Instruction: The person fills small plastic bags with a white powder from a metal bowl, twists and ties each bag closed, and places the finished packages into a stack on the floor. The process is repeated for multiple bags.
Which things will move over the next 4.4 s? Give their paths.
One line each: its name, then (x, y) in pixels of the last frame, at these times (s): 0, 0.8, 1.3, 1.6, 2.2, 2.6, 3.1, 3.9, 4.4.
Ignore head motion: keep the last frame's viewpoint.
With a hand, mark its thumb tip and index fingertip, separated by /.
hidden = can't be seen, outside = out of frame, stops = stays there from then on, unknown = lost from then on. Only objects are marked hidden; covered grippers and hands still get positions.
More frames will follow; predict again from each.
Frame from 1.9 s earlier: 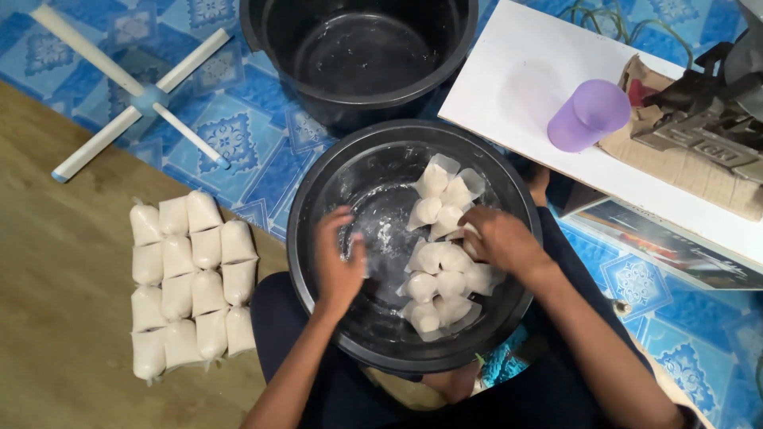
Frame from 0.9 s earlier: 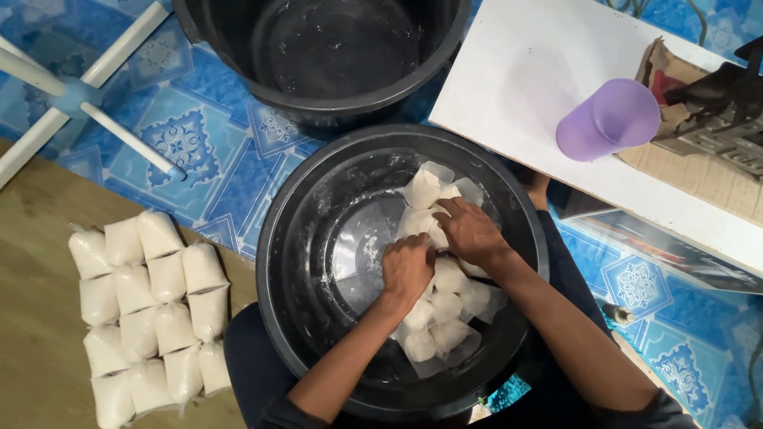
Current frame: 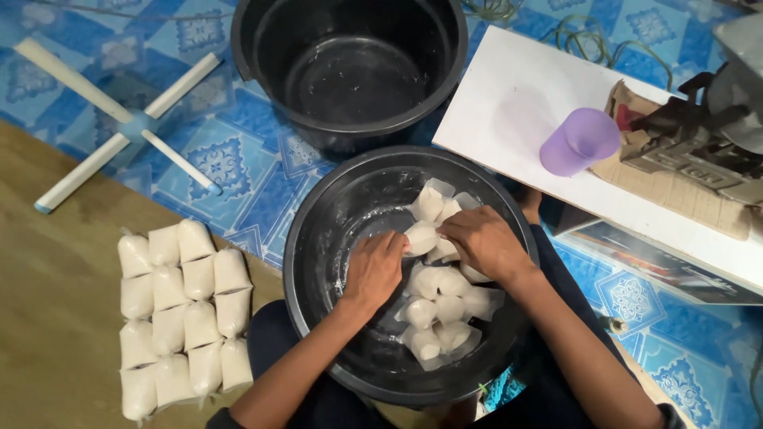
small plastic bag of white powder: (420, 238) outside outside hidden hidden outside outside outside outside
left hand: (406, 247)/(402, 250) (455, 359)/(443, 341) (462, 374)/(464, 370) (486, 389)/(476, 372) (474, 337)/(490, 346) (536, 402)/(540, 312) (538, 383)/(538, 315) (494, 337)/(483, 306) (520, 368)/(498, 301)
right hand: (442, 237)/(441, 234) (537, 359)/(522, 364) (549, 410)/(549, 413) (567, 411)/(567, 414) (584, 383)/(587, 395) (637, 364)/(618, 384) outside/(622, 283) (533, 342)/(566, 298) (521, 348)/(554, 300)

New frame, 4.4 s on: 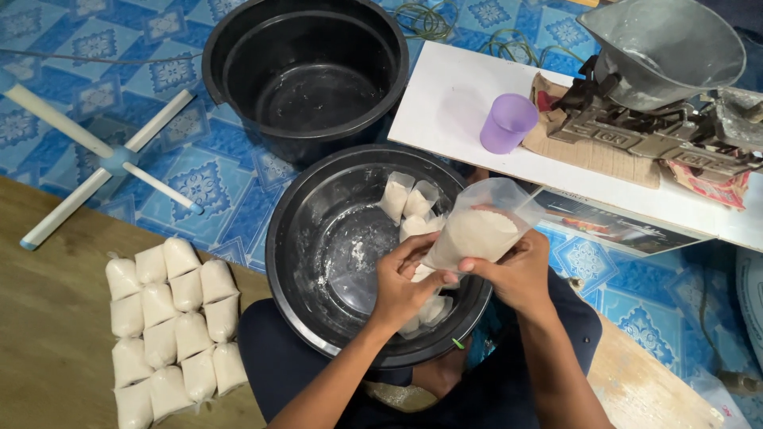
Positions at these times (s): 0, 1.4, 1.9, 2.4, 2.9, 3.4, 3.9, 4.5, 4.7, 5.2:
small plastic bag of white powder: (479, 231) (457, 241) (451, 239) (438, 233) (434, 229) (457, 240) (453, 242) (448, 245) (445, 247) (443, 255)
left hand: (462, 280)/(440, 233) (454, 273)/(434, 229) (456, 276)/(432, 222) (453, 280)/(426, 214) (446, 270)/(427, 230) (458, 275)/(444, 234) (456, 273)/(441, 235) (454, 271)/(437, 231) (453, 273)/(435, 233) (452, 287)/(441, 234)
right hand: (459, 261)/(481, 222) (452, 276)/(455, 214) (455, 263)/(463, 222) (447, 263)/(455, 236) (442, 271)/(454, 236) (454, 275)/(462, 212) (450, 271)/(458, 220) (457, 276)/(465, 213) (470, 272)/(477, 209) (467, 241)/(464, 239)

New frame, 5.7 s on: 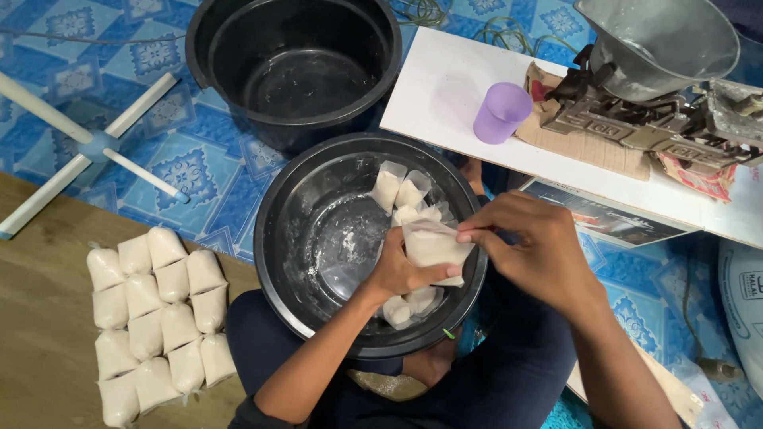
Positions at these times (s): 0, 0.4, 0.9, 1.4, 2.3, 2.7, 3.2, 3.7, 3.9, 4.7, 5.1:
small plastic bag of white powder: (436, 249) (439, 260) (441, 273) (439, 279) (445, 300) (448, 296) (461, 264) (452, 244) (451, 246) (457, 261) (456, 262)
left hand: (462, 277)/(453, 240) (458, 288)/(457, 256) (455, 301)/(454, 266) (455, 313)/(449, 284) (451, 326)/(439, 304) (453, 322)/(447, 300) (468, 306)/(463, 226) (474, 263)/(459, 225) (472, 261)/(461, 232) (475, 287)/(478, 234) (476, 284)/(474, 252)
right hand: (462, 231)/(458, 230) (481, 310)/(467, 221) (460, 309)/(473, 270) (464, 302)/(499, 298) (487, 316)/(511, 329) (494, 317)/(524, 327) (464, 261)/(502, 303) (445, 232)/(472, 284) (492, 205)/(467, 232) (495, 243)/(490, 251) (491, 244)/(478, 215)

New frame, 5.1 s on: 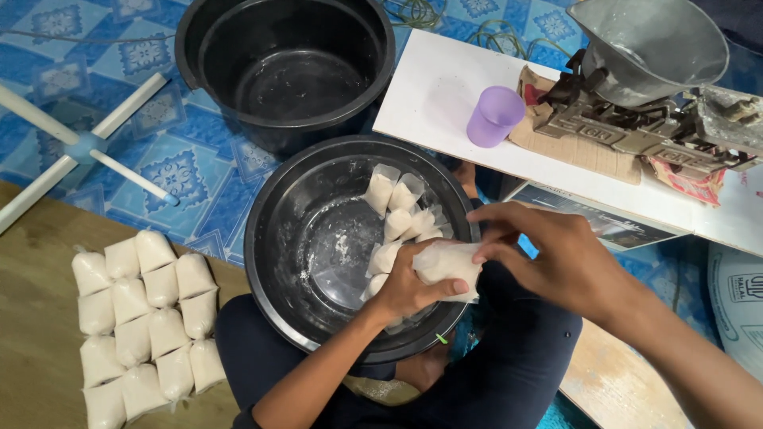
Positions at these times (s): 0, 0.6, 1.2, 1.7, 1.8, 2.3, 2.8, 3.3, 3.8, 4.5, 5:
small plastic bag of white powder: (447, 268) (452, 284) (440, 284) (443, 288) (441, 289) (443, 296) (442, 289) (460, 281) (472, 288) (460, 292) (455, 304)
left hand: (468, 291)/(466, 257) (464, 310)/(463, 279) (453, 308)/(455, 275) (453, 309)/(457, 284) (451, 312)/(456, 286) (449, 316)/(452, 296) (463, 314)/(474, 267) (468, 266)/(466, 272) (477, 269)/(477, 273) (470, 335)/(470, 264) (478, 308)/(463, 293)
right hand: (482, 251)/(469, 222) (470, 332)/(493, 281) (469, 296)/(487, 289) (465, 296)/(509, 305) (466, 297)/(510, 310) (479, 306)/(527, 309) (460, 301)/(505, 317) (476, 296)/(512, 306) (475, 328)/(511, 274) (463, 295)/(521, 305) (467, 295)/(516, 307)

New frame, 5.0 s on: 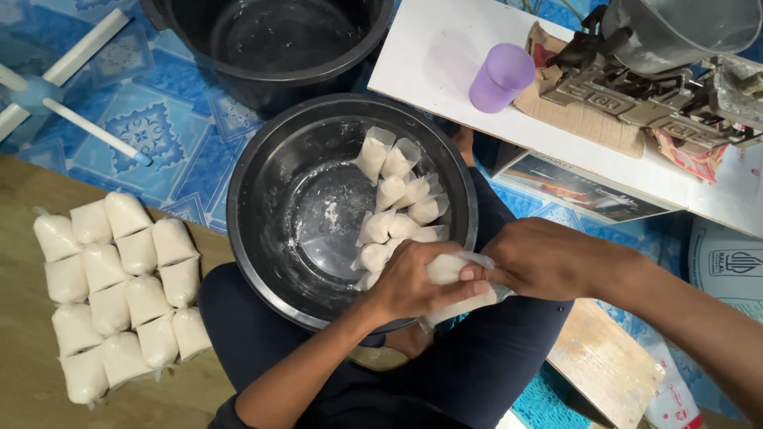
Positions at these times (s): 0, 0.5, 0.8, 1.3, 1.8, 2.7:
small plastic bag of white powder: (459, 284) (457, 294) (453, 295) (459, 281) (459, 274) (436, 248)
left hand: (486, 290)/(468, 272) (481, 293)/(453, 290) (472, 295)/(451, 291) (467, 259)/(471, 263) (468, 278)/(470, 261) (469, 258)/(467, 219)
right hand: (472, 274)/(523, 287) (471, 280)/(519, 293) (470, 275)/(515, 295) (471, 248)/(509, 272) (465, 257)/(506, 256) (469, 238)/(469, 234)

